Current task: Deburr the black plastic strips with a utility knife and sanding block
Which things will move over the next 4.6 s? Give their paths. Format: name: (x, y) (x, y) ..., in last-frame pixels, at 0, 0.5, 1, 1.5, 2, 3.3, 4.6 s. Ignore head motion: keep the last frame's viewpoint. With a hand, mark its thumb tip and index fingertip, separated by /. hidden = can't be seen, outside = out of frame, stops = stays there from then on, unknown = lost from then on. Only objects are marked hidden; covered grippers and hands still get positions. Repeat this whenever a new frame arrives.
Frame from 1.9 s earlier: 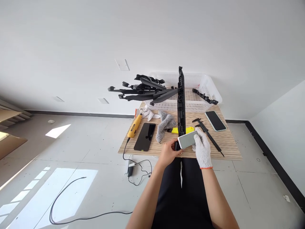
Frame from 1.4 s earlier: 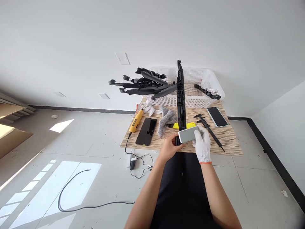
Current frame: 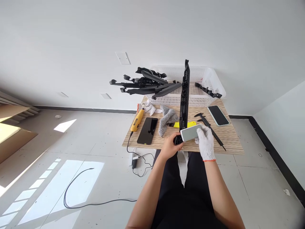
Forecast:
gray-green and white sanding block: (191, 133) (190, 134) (183, 144) (187, 137) (191, 133) (186, 142) (188, 140)

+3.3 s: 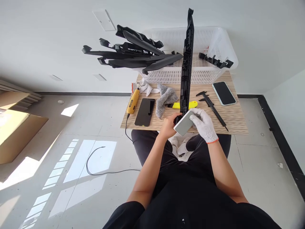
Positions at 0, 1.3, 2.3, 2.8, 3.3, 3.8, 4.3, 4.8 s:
gray-green and white sanding block: (185, 123) (187, 121) (188, 119) (183, 126) (188, 119) (193, 115) stops
right hand: (193, 113)/(193, 108) (195, 113)/(195, 109) (196, 112)/(197, 107) (191, 116)/(192, 110) (195, 113)/(195, 108) (197, 113)/(198, 108) stops

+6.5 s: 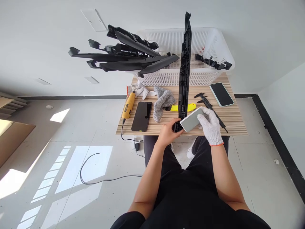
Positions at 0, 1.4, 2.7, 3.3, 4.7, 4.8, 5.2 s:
long black plastic strip: (184, 74) (179, 78) (176, 76) (175, 73) stops
gray-green and white sanding block: (192, 120) (191, 122) (187, 112) (185, 121) (190, 118) (184, 123) (189, 121)
left hand: (182, 131)/(181, 121) (182, 126)/(178, 118) (189, 121)/(184, 114) (186, 127)/(184, 118) (187, 128)/(184, 120) (186, 128)/(184, 119) (184, 128)/(182, 119)
right hand: (196, 117)/(196, 109) (197, 122)/(195, 113) (193, 106)/(194, 100) (191, 115)/(192, 105) (194, 114)/(193, 108) (193, 115)/(192, 109) (197, 115)/(197, 109)

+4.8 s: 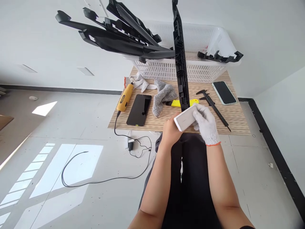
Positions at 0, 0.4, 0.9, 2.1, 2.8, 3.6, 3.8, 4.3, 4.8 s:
long black plastic strip: (181, 64) (180, 64) (177, 65) (185, 64) stops
gray-green and white sanding block: (186, 118) (191, 117) (188, 117) (189, 121) (190, 120) (197, 113) (191, 119) (188, 122) (193, 113)
right hand: (196, 109)/(195, 104) (201, 109)/(200, 104) (198, 109)/(198, 105) (201, 110)/(200, 105) (200, 110)/(200, 107) (207, 112)/(209, 108) (203, 112)/(202, 108) (199, 114)/(199, 110) (198, 117)/(197, 107)

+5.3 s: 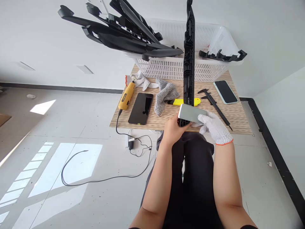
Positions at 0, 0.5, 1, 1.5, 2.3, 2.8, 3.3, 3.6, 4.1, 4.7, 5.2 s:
gray-green and white sanding block: (192, 114) (188, 120) (189, 118) (188, 118) (192, 114) (203, 105) (208, 100) (198, 103) (200, 103) (214, 98) (206, 102)
right hand: (198, 117)/(195, 115) (198, 113)/(198, 105) (199, 112)/(200, 104) (199, 112)/(198, 105) (202, 108)/(202, 104) (209, 106)/(208, 106) (219, 108)/(215, 106) (201, 111)/(205, 113) (203, 111)/(206, 113) (217, 107)/(214, 109) (211, 105)/(207, 115)

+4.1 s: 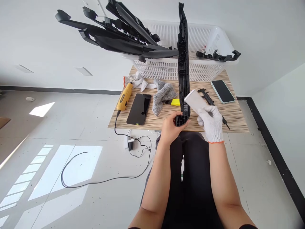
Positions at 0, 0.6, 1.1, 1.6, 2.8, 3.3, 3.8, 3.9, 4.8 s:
long black plastic strip: (183, 66) (185, 66) (181, 68) (183, 69) hidden (176, 90) (184, 92) (185, 91) (187, 92)
gray-green and white sanding block: (197, 103) (211, 98) (203, 101) (201, 100) (208, 93) stops
yellow corded rotary tool: (124, 97) (124, 97) (124, 97) (124, 97) (122, 101) (127, 94) (133, 92) (135, 90) (137, 92)
left hand: (190, 121)/(185, 116) (190, 122)/(185, 117) (189, 120)/(184, 116) (190, 122)/(185, 116) (127, 116)/(121, 110) (126, 100)/(122, 97) (131, 101)/(127, 92) (135, 99)/(131, 90) (136, 101)/(132, 92)
right hand: (200, 110)/(203, 112) (214, 107)/(210, 108) (208, 104)/(205, 114) (207, 104)/(207, 114) unknown

